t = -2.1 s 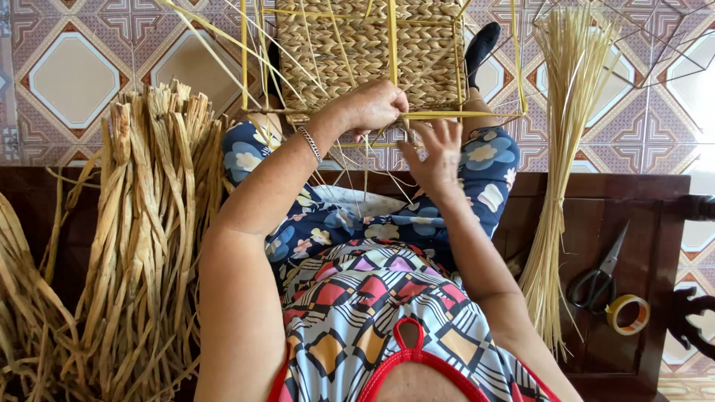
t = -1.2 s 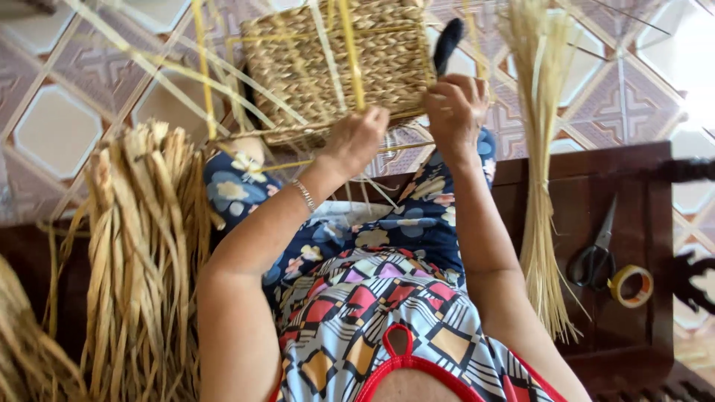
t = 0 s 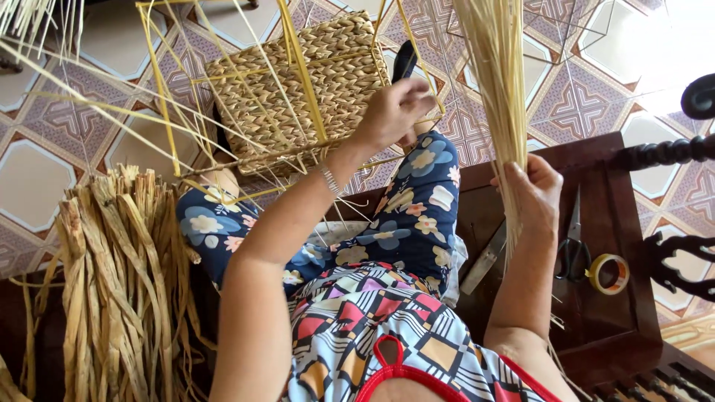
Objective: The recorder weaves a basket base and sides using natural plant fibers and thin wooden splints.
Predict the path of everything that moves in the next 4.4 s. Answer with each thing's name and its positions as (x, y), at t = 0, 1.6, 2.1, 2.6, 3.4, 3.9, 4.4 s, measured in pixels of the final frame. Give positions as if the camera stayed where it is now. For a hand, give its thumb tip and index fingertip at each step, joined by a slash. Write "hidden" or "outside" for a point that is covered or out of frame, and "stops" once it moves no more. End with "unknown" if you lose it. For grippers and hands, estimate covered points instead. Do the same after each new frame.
thin pale splint: hidden (442, 162) (337, 98) (338, 80) (330, 82) (352, 79) (360, 84)
short brown fiber strand: hidden hidden hidden (343, 137) (344, 111) (350, 134) (348, 149)
right hand: (508, 162)/(504, 162) (445, 156)/(436, 145) (367, 149)/(357, 141) (346, 147)/(351, 144) (349, 99)/(350, 98) (358, 135)/(359, 132) (348, 149)/(348, 146)

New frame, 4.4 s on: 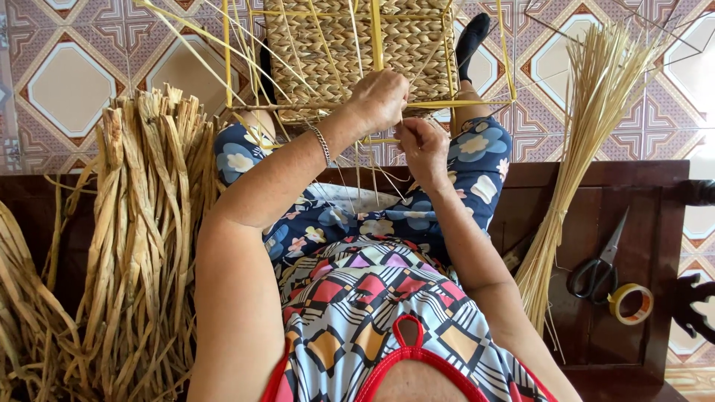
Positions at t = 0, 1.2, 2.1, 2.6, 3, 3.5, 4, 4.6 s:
thin pale splint: (427, 58) (422, 49) (401, 45) (403, 44) (414, 41) (424, 39) stops
short brown fiber strand: (400, 126) (384, 146) (401, 141) (402, 138) (421, 103) (418, 94) (421, 126) (423, 92)
left hand: (401, 103)/(397, 104) (397, 125)/(405, 94) (398, 104)/(404, 103) (399, 100)/(405, 102) (396, 109)/(408, 102) (402, 106)/(413, 89) (400, 108)/(406, 105) (402, 106)/(418, 90)
right hand: (399, 127)/(400, 122) (400, 123)/(398, 128) (406, 132)/(405, 126) (396, 163)/(415, 143) (431, 106)/(435, 108) (424, 80)/(438, 80) (424, 127)/(429, 118) (428, 83)/(440, 87)

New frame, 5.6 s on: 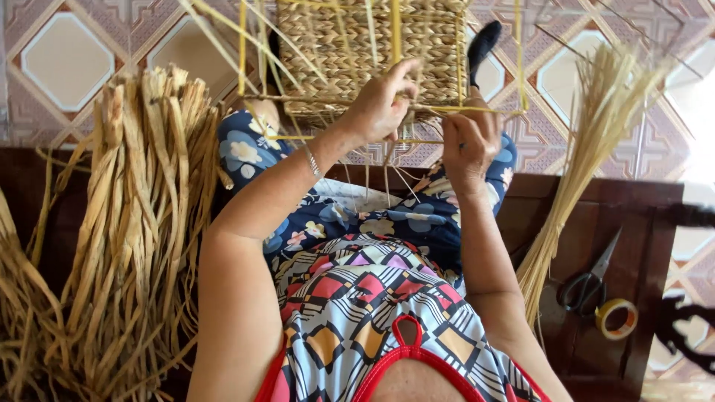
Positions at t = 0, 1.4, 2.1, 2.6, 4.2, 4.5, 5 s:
woven basket with yellow wire frame: (371, 56) (338, 68) (339, 68) (343, 65) hidden (399, 71) (428, 83)
flat tan fiber strand: hidden hidden hidden hidden (35, 159) (150, 144) (461, 237)
thick dried water hyacinth stalk: hidden (133, 171) (164, 194) (175, 158) (211, 144) stops
left hand: (403, 101)/(414, 70) (134, 174)/(129, 178) (156, 170)/(166, 168) (169, 145)/(165, 137) outside (224, 176)/(205, 195) (508, 184)/(505, 194)
right hand: (449, 119)/(450, 118) (461, 114)/(458, 112) (471, 115)/(468, 112) (475, 111)/(475, 110) unknown

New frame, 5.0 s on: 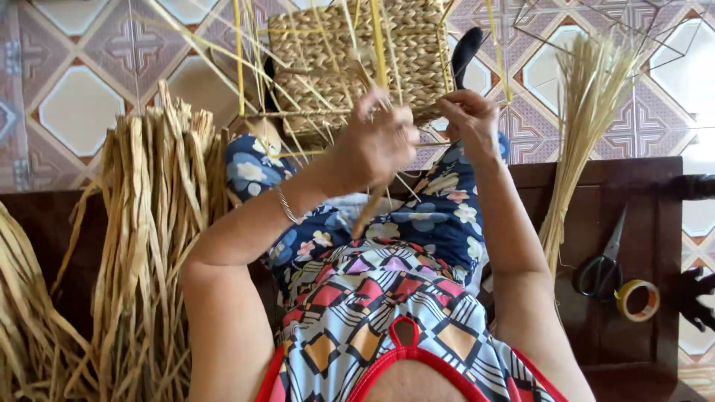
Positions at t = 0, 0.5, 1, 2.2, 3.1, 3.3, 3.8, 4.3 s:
woven basket with yellow wire frame: (360, 65) (383, 63) (392, 60) (411, 55) (391, 47) (392, 48) stops
tied bundle of thin pale splints: (567, 179) (567, 179) (567, 179) (567, 197) (544, 190) (577, 190) (561, 191) (547, 187)
flat tan fiber strand: (378, 192) (464, 170) (454, 168) (529, 207) (499, 196) (506, 193) (514, 191) (523, 190)
left hand: (414, 140)/(413, 150) (443, 210)/(438, 209) (428, 91)/(428, 100) (423, 103)/(433, 103) (442, 65)/(433, 79) (440, 62)/(435, 72) (448, 65)/(445, 61) (442, 60)/(440, 53)
right hand: (442, 102)/(443, 103) (455, 103)/(452, 110) (470, 111)/(468, 118) (564, 183)/(566, 190) (537, 194)/(541, 189) (571, 178)/(574, 182) (561, 171)/(567, 187) (510, 154)/(514, 146)

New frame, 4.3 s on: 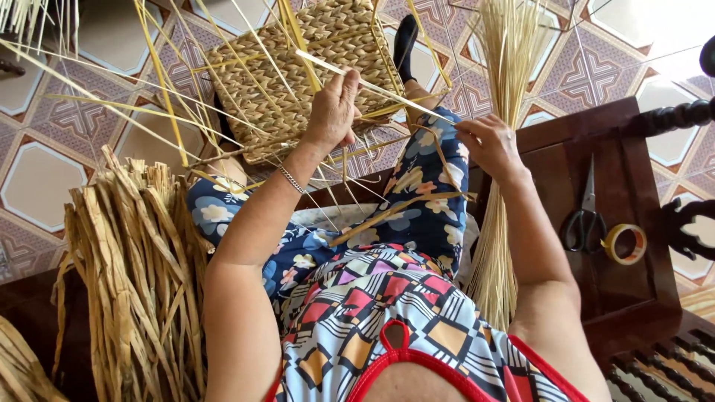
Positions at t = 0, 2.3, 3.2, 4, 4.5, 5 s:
woven basket with yellow wire frame: (302, 78) (286, 84) stops
tied bundle of thin pale splints: (503, 156) (516, 164) (499, 160) stops
thin pale splint: (419, 107) hidden (264, 77) (233, 85) (231, 99) (313, 59)
flat tan fiber strand: (430, 197) (391, 212) (391, 212) (391, 212) (391, 212) (383, 205)
right hand: (458, 135)/(459, 127) (509, 147)/(520, 142) (387, 23)/(383, 9) (392, 40)/(387, 34) (384, 66)/(378, 64) (369, 125)/(372, 114)

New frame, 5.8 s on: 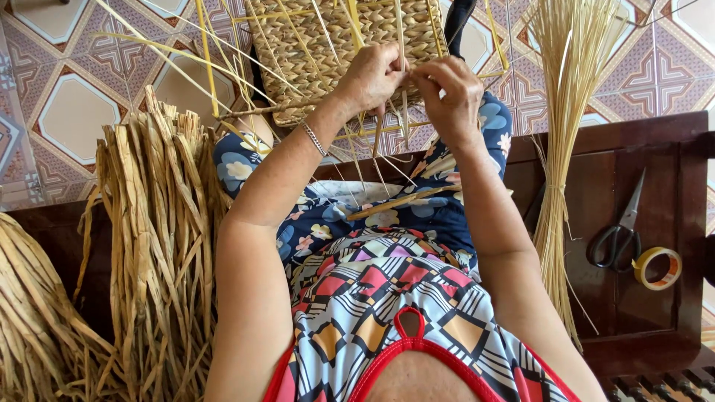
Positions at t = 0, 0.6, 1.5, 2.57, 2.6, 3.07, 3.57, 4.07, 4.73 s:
thin pale splint: (400, 39) (397, 54) (392, 35) (389, 37) (389, 37) (393, 26) (394, 27) (401, 32) (406, 29)
flat tan fiber strand: (430, 193) (424, 194) (444, 182) (411, 179) (411, 177) (470, 162) (449, 71) (489, 44) (397, 32)
left hand: (407, 71)/(405, 69) (401, 79)/(404, 73) (406, 79)/(403, 77) (404, 82)/(403, 71) (404, 82)/(403, 67) (400, 88)/(409, 86) (401, 87)/(405, 84) (407, 84)/(409, 75) (400, 96)/(405, 89)
right hand: (418, 71)/(420, 68) (386, 141)/(392, 136) (458, 118)/(463, 111) (405, 126)/(403, 118) (405, 135)/(405, 121) (459, 64)/(473, 61) (457, 3)/(472, 4) (492, 55)/(491, 60) (405, 116)/(410, 103)

